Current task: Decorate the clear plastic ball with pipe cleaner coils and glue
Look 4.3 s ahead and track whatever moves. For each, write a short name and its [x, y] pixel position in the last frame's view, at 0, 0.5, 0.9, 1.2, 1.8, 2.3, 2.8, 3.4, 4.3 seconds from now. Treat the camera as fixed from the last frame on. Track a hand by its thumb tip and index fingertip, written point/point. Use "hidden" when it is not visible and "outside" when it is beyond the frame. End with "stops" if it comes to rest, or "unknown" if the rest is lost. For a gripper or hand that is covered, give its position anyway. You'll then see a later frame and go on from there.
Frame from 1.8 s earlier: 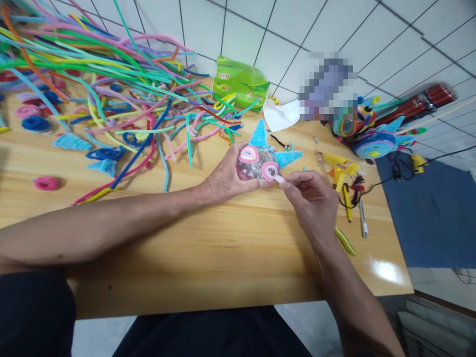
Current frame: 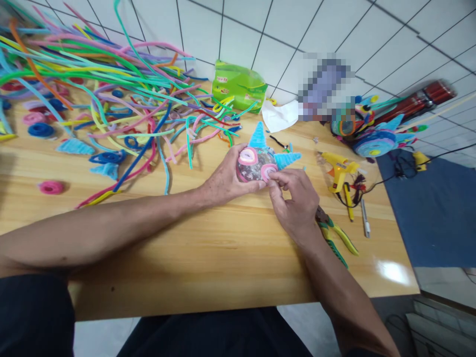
left hand: [267, 187]/[253, 149] [266, 187]/[252, 149] [266, 186]/[252, 149] [267, 185]/[251, 147] [269, 174]/[249, 149] [269, 174]/[255, 149] [266, 180]/[253, 151] stops
right hand: [273, 181]/[265, 176] [272, 184]/[267, 174] [274, 185]/[269, 172] [278, 183]/[275, 178] [272, 185]/[266, 175] [270, 181]/[274, 184] [268, 179]/[273, 184] [267, 181]/[276, 176] [268, 182]/[276, 177]

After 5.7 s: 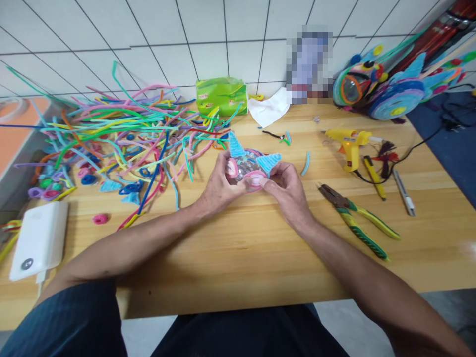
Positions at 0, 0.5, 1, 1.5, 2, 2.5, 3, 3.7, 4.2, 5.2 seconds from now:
left hand: [257, 180]/[239, 155] [256, 181]/[237, 151] [255, 180]/[238, 153] [256, 177]/[241, 156] [259, 181]/[241, 156] [262, 185]/[238, 147] [262, 196]/[236, 148] [260, 188]/[237, 146] stops
right hand: [258, 179]/[271, 171] [257, 179]/[268, 168] [256, 179]/[268, 168] [258, 178]/[269, 168] [259, 178]/[269, 168] [260, 181]/[270, 167] [262, 189]/[273, 169] [258, 182]/[267, 169] [259, 181]/[266, 170] [259, 182]/[263, 165]

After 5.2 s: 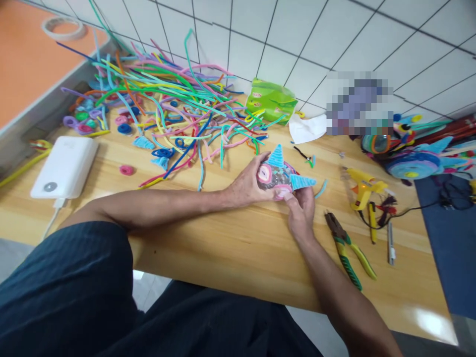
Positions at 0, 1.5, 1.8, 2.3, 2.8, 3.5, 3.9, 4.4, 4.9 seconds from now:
left hand: [283, 195]/[273, 153] [282, 190]/[271, 166] [284, 191]/[275, 164] [285, 191]/[274, 166] [287, 193]/[275, 165] [288, 196]/[278, 165] [288, 196]/[278, 165] [284, 192]/[275, 164] [283, 190]/[274, 165]

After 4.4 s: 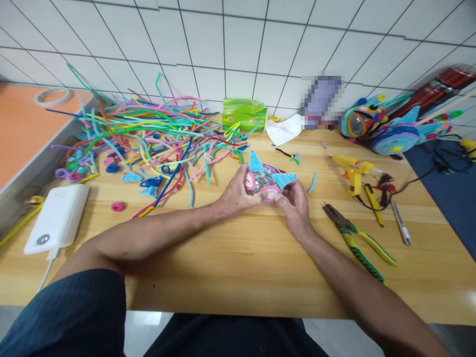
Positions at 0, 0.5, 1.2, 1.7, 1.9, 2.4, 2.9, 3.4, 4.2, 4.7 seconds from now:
left hand: [272, 194]/[259, 169] [270, 192]/[258, 170] [273, 190]/[256, 170] [272, 190]/[256, 171] [270, 189]/[256, 170] [273, 192]/[258, 171] [273, 191]/[258, 171] [262, 184]/[257, 161] [257, 176]/[258, 162] [263, 179]/[256, 164]
right hand: [272, 193]/[278, 183] [274, 191]/[278, 182] [274, 191]/[275, 176] [273, 191]/[274, 176] [278, 191]/[275, 177] [275, 190]/[276, 179] [271, 191]/[277, 180] [284, 187]/[283, 174] [283, 183]/[280, 171] [281, 184]/[279, 172]

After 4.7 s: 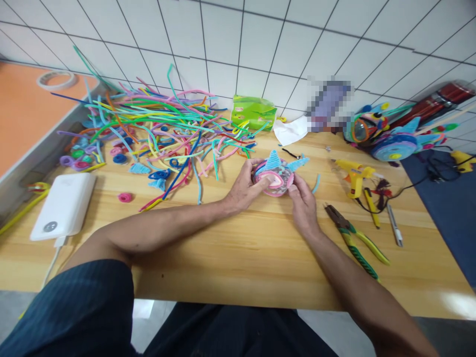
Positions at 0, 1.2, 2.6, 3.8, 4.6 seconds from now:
clear plastic ball with blue ears and pink coil eyes: [273, 178] [284, 166] stops
left hand: [274, 178]/[265, 162] [260, 166]/[259, 159] [272, 186]/[267, 185] [282, 200]/[266, 208] [280, 203]/[268, 209]
right hand: [290, 183]/[287, 172] [296, 186]/[294, 199] [288, 184]/[281, 192] [283, 189]/[282, 193] [284, 189]/[285, 198]

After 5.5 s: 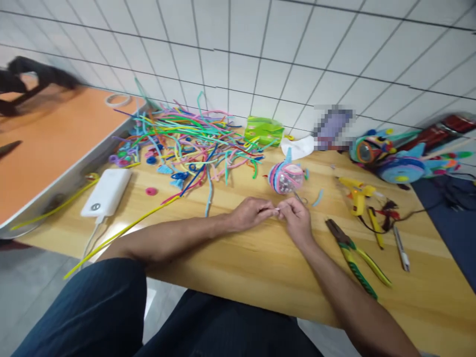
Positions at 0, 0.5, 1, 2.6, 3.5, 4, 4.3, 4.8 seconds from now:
clear plastic ball with blue ears and pink coil eyes: [286, 178] [286, 178] [287, 178] [277, 186] stops
short pale pink pipe cleaner piece: [276, 210] [312, 186] [315, 178] stops
left hand: [278, 213]/[272, 219] [270, 199]/[268, 192] [290, 184]/[277, 162] [284, 202]/[275, 174] stops
right hand: [279, 200]/[280, 213] [314, 186]/[315, 183] [296, 193]/[296, 183] [303, 250]/[300, 229] unknown

